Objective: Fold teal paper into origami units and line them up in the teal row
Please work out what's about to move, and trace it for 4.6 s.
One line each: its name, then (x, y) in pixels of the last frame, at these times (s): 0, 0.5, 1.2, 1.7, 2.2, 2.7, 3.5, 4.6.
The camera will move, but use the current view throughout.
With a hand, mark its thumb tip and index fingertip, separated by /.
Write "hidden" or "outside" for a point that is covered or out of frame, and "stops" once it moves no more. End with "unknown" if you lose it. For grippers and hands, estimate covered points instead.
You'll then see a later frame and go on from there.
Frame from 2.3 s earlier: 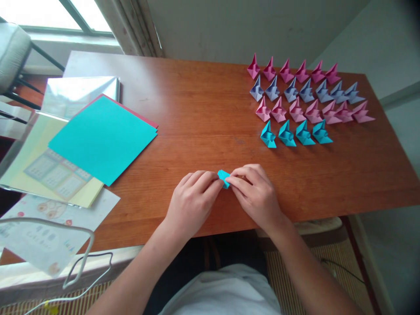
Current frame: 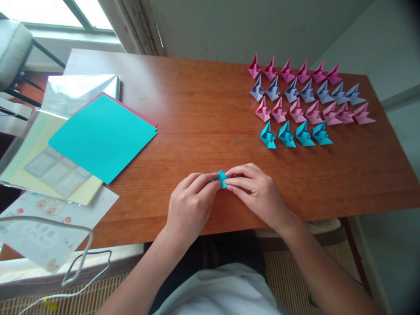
left hand: (219, 187)/(222, 186) (219, 178)/(219, 178) (219, 180)/(219, 176) (218, 180)/(220, 175) (220, 182)/(221, 176) (221, 177)/(217, 172) (230, 186)/(227, 187) (231, 188)/(226, 189)
right hand: (228, 185)/(221, 186) (227, 177)/(223, 180) (227, 177)/(224, 180) (226, 182)/(225, 185) (227, 178)/(227, 178) (228, 173)/(227, 165) (225, 178)/(220, 174) (225, 176)/(222, 180)

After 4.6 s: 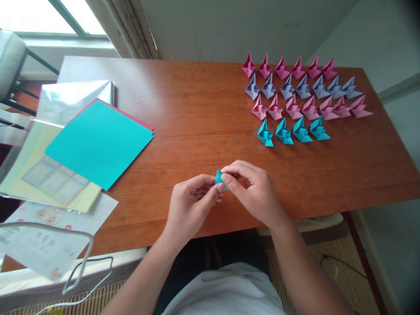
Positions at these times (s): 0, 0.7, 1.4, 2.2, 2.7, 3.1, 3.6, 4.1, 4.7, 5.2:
left hand: (230, 189)/(225, 190) (227, 191)/(225, 185) (220, 179)/(224, 182) (220, 178)/(223, 179) (224, 180)/(222, 178) (223, 180)/(223, 184) (224, 182)/(224, 185) (225, 184)/(227, 187) (224, 182)/(226, 186) (227, 187)/(228, 190)
right hand: (223, 177)/(220, 181) (224, 177)/(219, 181) (224, 183)/(217, 177) (222, 181)/(214, 171) (222, 178)/(214, 169) (224, 177)/(220, 173) (223, 173)/(218, 176) (221, 176)/(223, 182) (228, 164)/(223, 176) (220, 173)/(224, 185)

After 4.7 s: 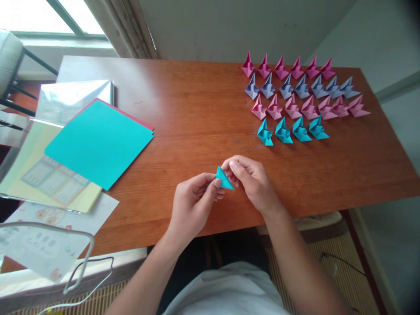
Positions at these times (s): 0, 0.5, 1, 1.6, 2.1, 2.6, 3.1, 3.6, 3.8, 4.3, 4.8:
teal origami boat: (223, 179) (224, 184) (222, 179) (219, 176) (218, 175) (224, 182) (217, 173) (217, 175) (214, 181) (216, 183) (213, 180)
left hand: (224, 181)/(227, 185) (227, 186)/(229, 189) (227, 185)/(225, 189) (224, 182)/(223, 188) (223, 179)/(222, 186) (229, 185)/(223, 194) (220, 177)/(214, 178) (217, 185)/(218, 180) (214, 190)/(214, 190) (213, 189)/(205, 200) (213, 185)/(213, 188)
right hand: (229, 163)/(224, 175) (220, 172)/(224, 184) (221, 177)/(224, 188) (220, 180)/(226, 189) (218, 184)/(231, 194) (223, 180)/(229, 182) (223, 177)/(225, 182) (218, 179)/(221, 180) (216, 183)/(219, 185) (219, 185)/(221, 186) (217, 184)/(216, 187)

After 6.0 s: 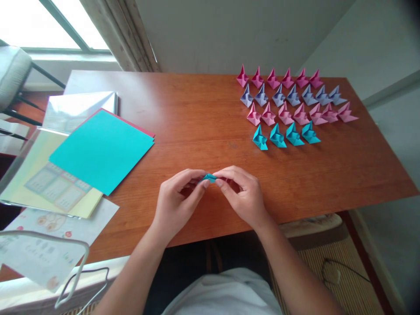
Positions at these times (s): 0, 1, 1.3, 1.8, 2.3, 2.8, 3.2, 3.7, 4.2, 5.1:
teal origami boat: (210, 178) (211, 180) (212, 181) (210, 179) (211, 180) (210, 176) (213, 174) (207, 174) (206, 173) (232, 167)
left hand: (208, 184)/(208, 179) (206, 182)/(211, 182) (207, 182)/(212, 183) (202, 180)/(206, 180) (201, 181)/(205, 183) (194, 176)/(193, 176) (194, 178)/(197, 175) (193, 175)/(197, 174) (189, 174)/(193, 165) (189, 173)/(192, 168)
right hand: (217, 181)/(212, 180) (214, 182)/(210, 183) (216, 183)/(211, 185) (227, 176)/(224, 181) (227, 176)/(225, 181) (232, 173)/(230, 178) (233, 174)/(231, 176) (224, 173)/(221, 177) (222, 176)/(218, 177) (249, 175)/(244, 175)

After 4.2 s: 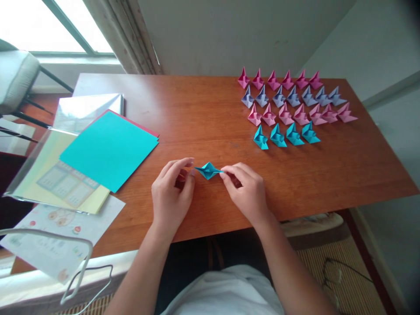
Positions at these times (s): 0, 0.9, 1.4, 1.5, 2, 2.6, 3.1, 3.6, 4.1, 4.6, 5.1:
teal origami boat: (209, 171) (231, 164) (332, 134) (330, 134) (324, 132) stops
teal paper sheet: (110, 150) (110, 150) (110, 150) (110, 150) (110, 150) (110, 150) (110, 150) (110, 150) (102, 142) (99, 140) (199, 162)
left hand: (192, 172)/(196, 163) (192, 171)/(195, 166) (198, 173)/(199, 169) (198, 173)/(199, 169) (198, 173)/(199, 169) (196, 173)/(199, 169) (197, 174)/(201, 170) (148, 161)/(136, 142) (132, 165)/(128, 155) (119, 160)/(116, 155) (197, 191)/(202, 188)
right hand: (224, 174)/(220, 175) (250, 172)/(245, 172) (338, 147)/(343, 146) (335, 145)/(339, 145) (334, 139)/(332, 141) (334, 139)/(332, 141) (352, 147)/(344, 143) (237, 181)/(235, 186) (239, 178)/(236, 184) (241, 177)/(238, 184) (242, 176)/(239, 183)

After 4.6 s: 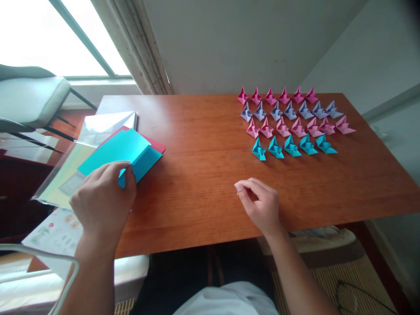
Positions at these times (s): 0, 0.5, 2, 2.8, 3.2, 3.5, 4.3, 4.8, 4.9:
teal paper sheet: (117, 152) (199, 172) (210, 190) (211, 182) (211, 180) (211, 180) (207, 175) (211, 175) (211, 175)
left hand: (131, 169)/(128, 164) (198, 199)/(202, 197) (195, 207)/(194, 184) (234, 225)/(231, 197) (232, 222)/(230, 195) (232, 221)/(231, 195) (199, 177)/(194, 175) (194, 180)/(187, 181) (193, 180)/(187, 181)
right hand: (239, 187)/(237, 193) (240, 186)/(237, 192) (239, 197)/(236, 195) (237, 181)/(232, 170) (232, 186)/(228, 172) (236, 180)/(235, 180) (237, 172)/(238, 172) stops

